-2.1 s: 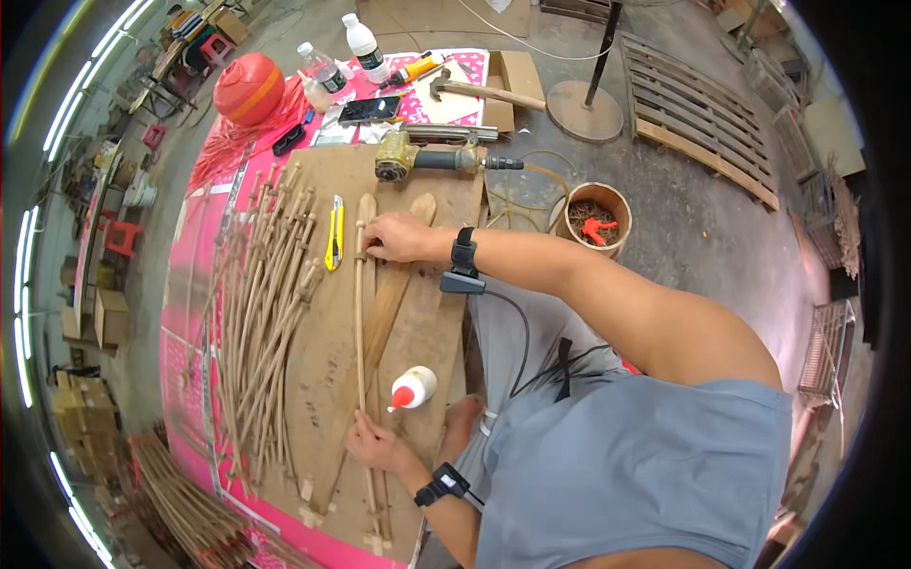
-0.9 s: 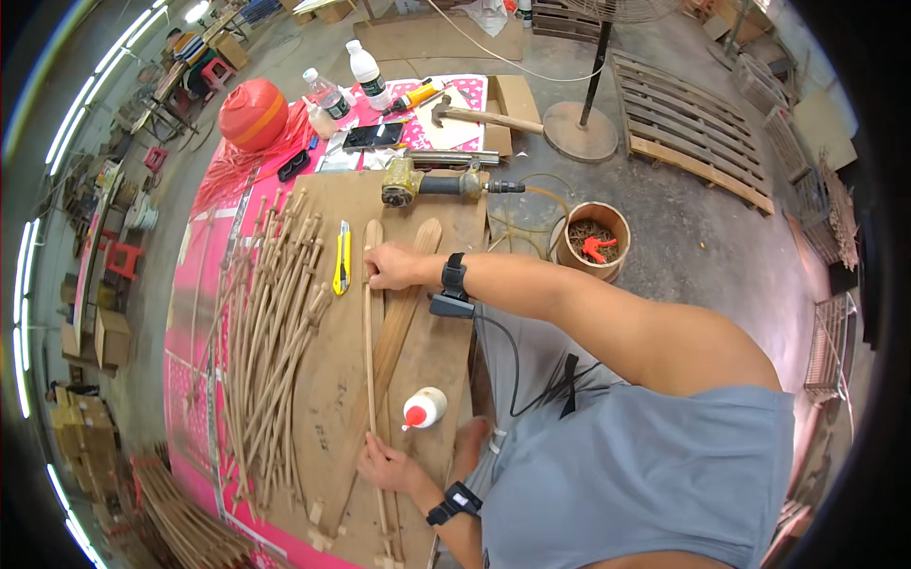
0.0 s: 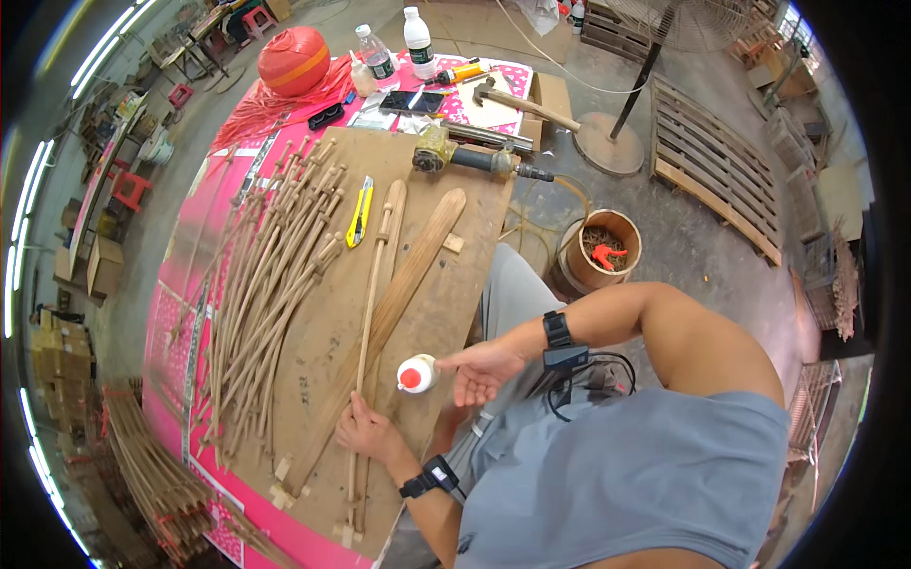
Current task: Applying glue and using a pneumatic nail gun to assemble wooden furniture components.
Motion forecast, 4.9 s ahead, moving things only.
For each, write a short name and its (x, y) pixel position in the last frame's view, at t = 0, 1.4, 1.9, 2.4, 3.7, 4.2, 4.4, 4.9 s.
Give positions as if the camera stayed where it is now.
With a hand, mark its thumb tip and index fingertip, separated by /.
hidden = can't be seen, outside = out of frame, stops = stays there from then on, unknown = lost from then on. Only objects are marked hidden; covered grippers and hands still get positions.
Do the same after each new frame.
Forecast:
white glue bottle with red nozzle: (417, 374) (432, 214) (440, 196) (436, 197) (417, 205) (414, 206) (415, 206) (418, 224)
right hand: (439, 370)/(467, 408) (422, 236)/(431, 198) (436, 197)/(434, 187) (423, 213)/(437, 184) (403, 222)/(420, 192) (400, 225)/(419, 193) (400, 225)/(419, 194) (406, 245)/(416, 213)

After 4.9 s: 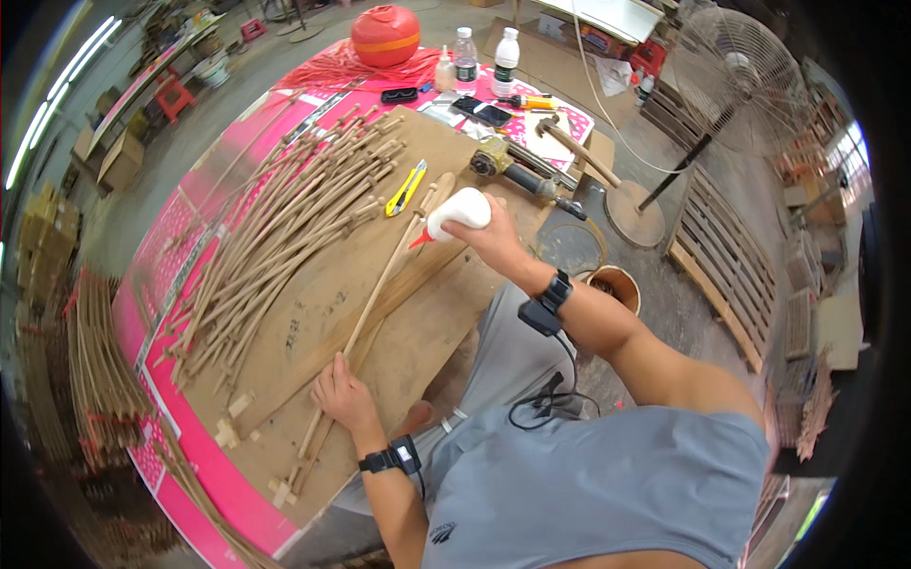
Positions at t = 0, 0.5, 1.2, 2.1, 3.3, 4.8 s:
white glue bottle with red nozzle: (458, 215) (417, 281) (412, 284) (322, 421) (311, 440) (413, 346)
thin wooden rod with small end blocks: (369, 310) (373, 308) (372, 308) (340, 331) (335, 315) (371, 325)
left hand: (343, 366)/(337, 358) (347, 364)/(342, 354) (352, 361)/(345, 351) (360, 356)/(334, 340) (344, 342)/(325, 324) (355, 365)/(350, 355)
right hand: (441, 230)/(458, 206) (405, 302)/(418, 269) (403, 305)/(415, 269) (340, 435)/(321, 397) (330, 452)/(310, 417) (426, 324)/(404, 356)

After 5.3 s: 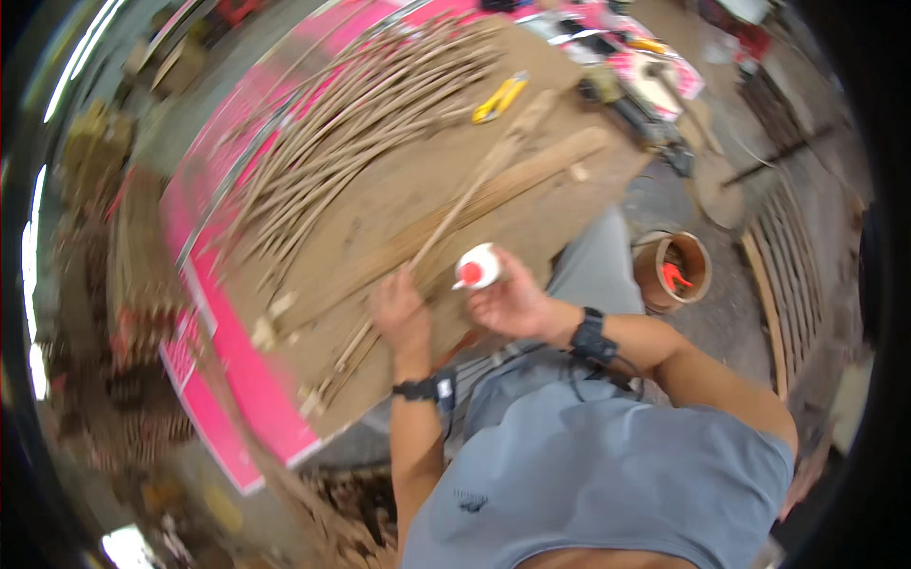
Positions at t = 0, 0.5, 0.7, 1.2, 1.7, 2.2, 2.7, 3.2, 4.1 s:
pneumatic nail gun: (626, 110) (626, 110) (626, 110) (626, 110) (626, 110) (626, 110) (626, 110) (626, 110) (605, 85)
thin wooden rod with small end blocks: (440, 232) (432, 231) (431, 238) (426, 246) (439, 229) (429, 224) (426, 224) (427, 228) (434, 237)
left hand: (406, 281)/(405, 267) (400, 284)/(398, 272) (410, 275)/(408, 261) (412, 275)/(407, 264) (411, 272)/(408, 261) (395, 277)/(391, 268) (391, 281)/(387, 272) (393, 280)/(389, 270) (407, 282)/(402, 271)
right hand: (494, 245)/(468, 273) (483, 251)/(455, 282) (500, 239)/(470, 274) (499, 240)/(472, 278) (506, 236)/(478, 273) (527, 237)/(515, 287) (797, 505)/(716, 469) (794, 469)/(704, 471) (598, 99)/(604, 89)

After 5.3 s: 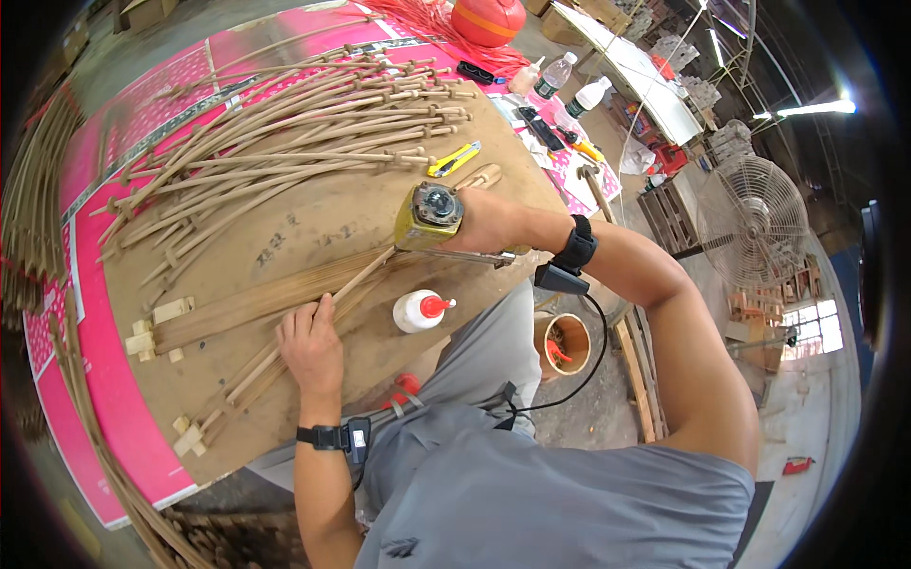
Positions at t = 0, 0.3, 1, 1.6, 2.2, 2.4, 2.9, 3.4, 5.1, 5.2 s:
pneumatic nail gun: (440, 220) (434, 215) (422, 226) (407, 240) (489, 185) (530, 184) (553, 194) stops
thin wooden rod with small end blocks: hidden hidden hidden hidden hidden hidden hidden hidden (344, 246) (353, 262)
left hand: (330, 310)/(328, 299) (329, 310)/(326, 300) (330, 310)/(328, 298) (329, 313)/(331, 297) (325, 308)/(321, 295) (327, 312)/(321, 298) (251, 261)/(236, 241) (197, 167)/(186, 151) (249, 295)/(247, 281) (268, 299)/(268, 286)
right hand: (437, 249)/(429, 231) (434, 248)/(423, 227) (428, 256)/(416, 234) (410, 271)/(410, 250) (483, 209)/(480, 191) (535, 199)/(532, 180) (523, 227)/(526, 198) (405, 349)/(400, 305) (396, 339)/(399, 298) (397, 336)/(399, 296)

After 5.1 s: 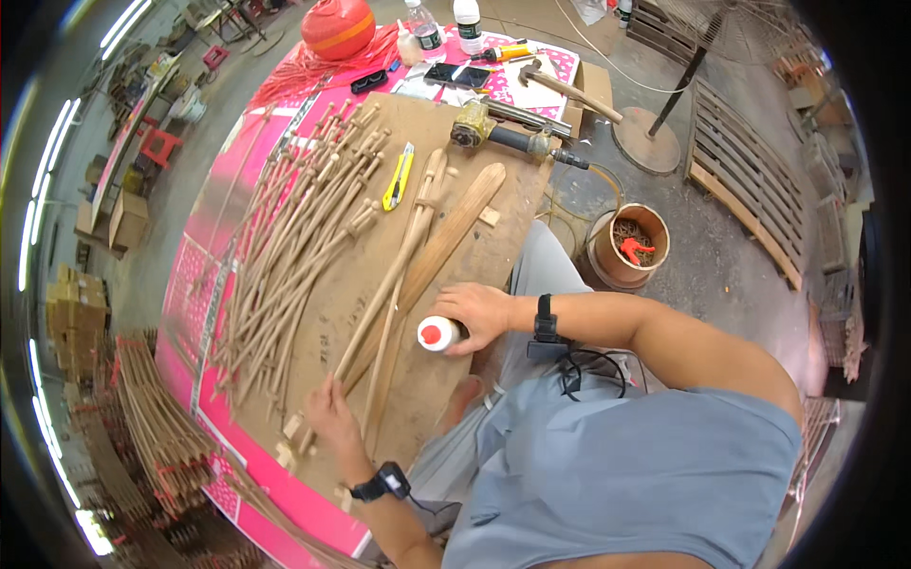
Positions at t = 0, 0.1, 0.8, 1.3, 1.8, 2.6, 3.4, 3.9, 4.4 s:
white glue bottle with red nozzle: (438, 334) (440, 335) (443, 331) (447, 327) (447, 327) (439, 334) (433, 333) (506, 212) (519, 206)
thin wooden rod with small end blocks: (377, 306) (396, 308) (393, 311) (388, 325) (389, 327) (408, 293) (401, 286) (407, 284) (402, 293)
left hand: (334, 386)/(328, 377) (352, 377)/(346, 369) (372, 352)/(365, 345) (376, 348)/(371, 343) (381, 345)/(377, 339) (371, 353)/(363, 343) (361, 348)/(357, 344) stops
right hand: (452, 353)/(435, 321) (451, 351)/(434, 320) (456, 349)/(440, 317) (461, 344)/(442, 312) (462, 343)/(444, 309) (455, 355)/(434, 312) (436, 312)/(423, 359) (488, 233)/(491, 203) (505, 226)/(520, 187)

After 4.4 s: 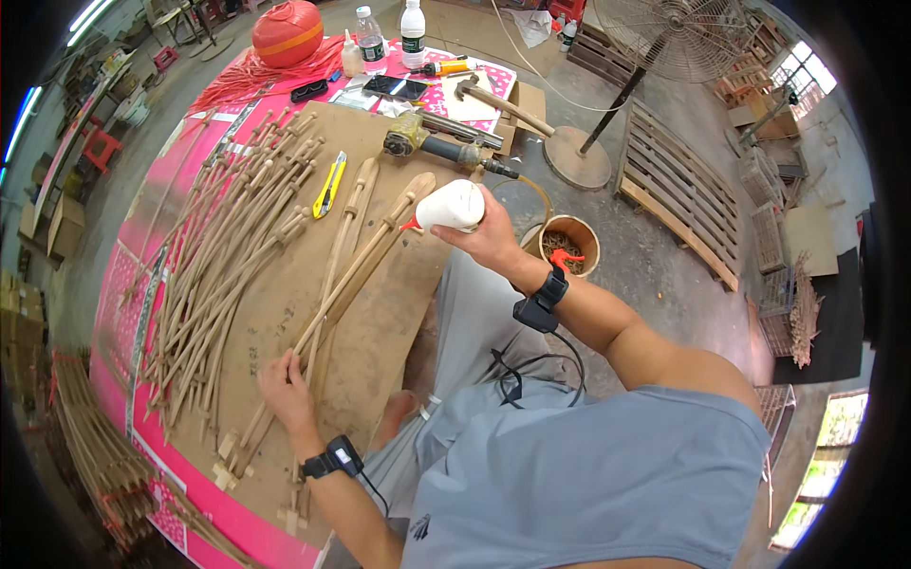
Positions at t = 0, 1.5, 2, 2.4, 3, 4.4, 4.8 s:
white glue bottle with red nozzle: (448, 209) (432, 211) (429, 215) (421, 246) (368, 328) (363, 345) (296, 407)
thin wooden rod with small end blocks: (329, 303) (327, 302) (326, 304) (325, 308) (318, 318) (314, 323) (301, 333)
left hand: (293, 360)/(288, 354) (293, 360)/(288, 354) (295, 360)/(289, 353) (295, 359)/(290, 353) (299, 356)/(293, 349) (302, 351)/(297, 346) (308, 347)/(301, 340)
right hand: (434, 231)/(450, 193) (418, 231)/(432, 198) (416, 237)/(430, 202) (414, 270)/(412, 228) (380, 339)/(349, 315) (374, 358)/(345, 331) (314, 415)/(277, 392)

